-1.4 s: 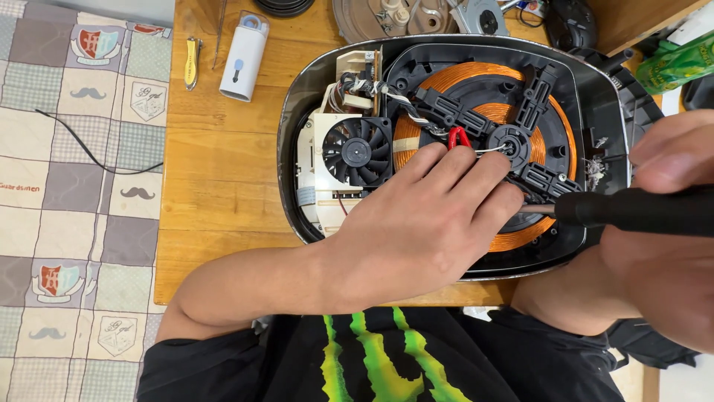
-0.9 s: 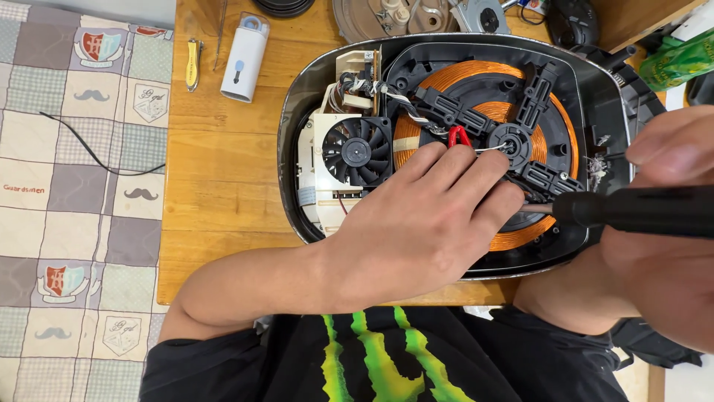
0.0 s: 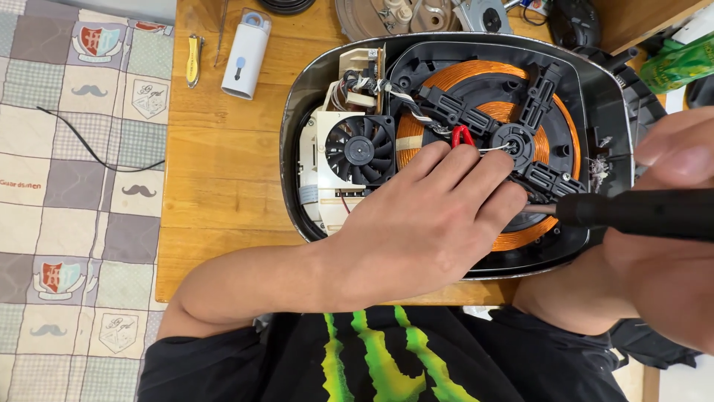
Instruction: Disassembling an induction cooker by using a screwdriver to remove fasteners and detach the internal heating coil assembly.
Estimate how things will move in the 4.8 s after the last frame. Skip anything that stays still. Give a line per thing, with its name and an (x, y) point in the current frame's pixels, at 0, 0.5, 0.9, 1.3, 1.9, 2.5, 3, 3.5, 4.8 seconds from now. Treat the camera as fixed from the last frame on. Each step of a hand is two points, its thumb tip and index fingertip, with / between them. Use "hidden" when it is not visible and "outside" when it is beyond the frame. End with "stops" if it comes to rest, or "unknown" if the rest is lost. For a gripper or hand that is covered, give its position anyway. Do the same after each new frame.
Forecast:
black-handled screwdriver: (627, 212) (624, 211) (624, 206) (622, 207) (623, 206) (636, 205) (643, 216) (656, 237) hidden
left hand: (487, 206)/(493, 200) (491, 205)/(491, 199) (481, 204)/(486, 200) (485, 203)/(476, 203) (480, 196)/(475, 206) (525, 197)/(482, 199) (551, 197)/(540, 219) (565, 211)/(536, 237) (492, 258)/(457, 265)
right hand: outside/(661, 160) outside/(658, 175) outside/(648, 164) outside/(661, 166) (711, 215)/(652, 179) outside/(669, 172) (713, 223)/(687, 202) (561, 215)/(561, 202) unknown

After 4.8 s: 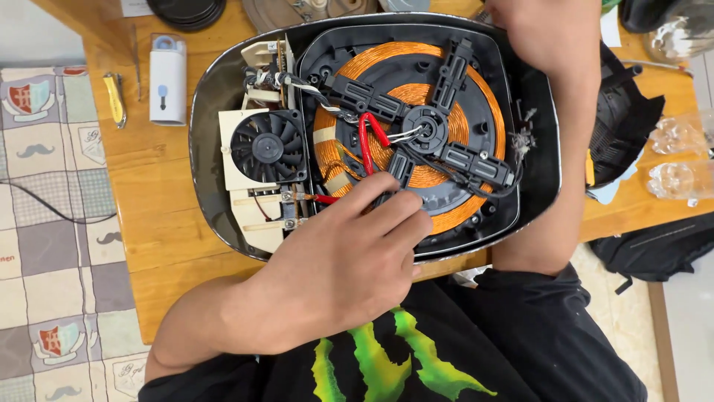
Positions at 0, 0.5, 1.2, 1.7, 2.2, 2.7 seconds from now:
black-handled screwdriver: hidden hidden (543, 161) (530, 175) (549, 270) (493, 289)
open induction cooker with copper coil: (377, 140) (293, 176) (299, 174) stops
left hand: (418, 245)/(390, 257) (406, 253)/(376, 270) (393, 274)/(398, 190) (379, 259)/(393, 195) (94, 66)/(89, 70) (240, 76)/(249, 87)

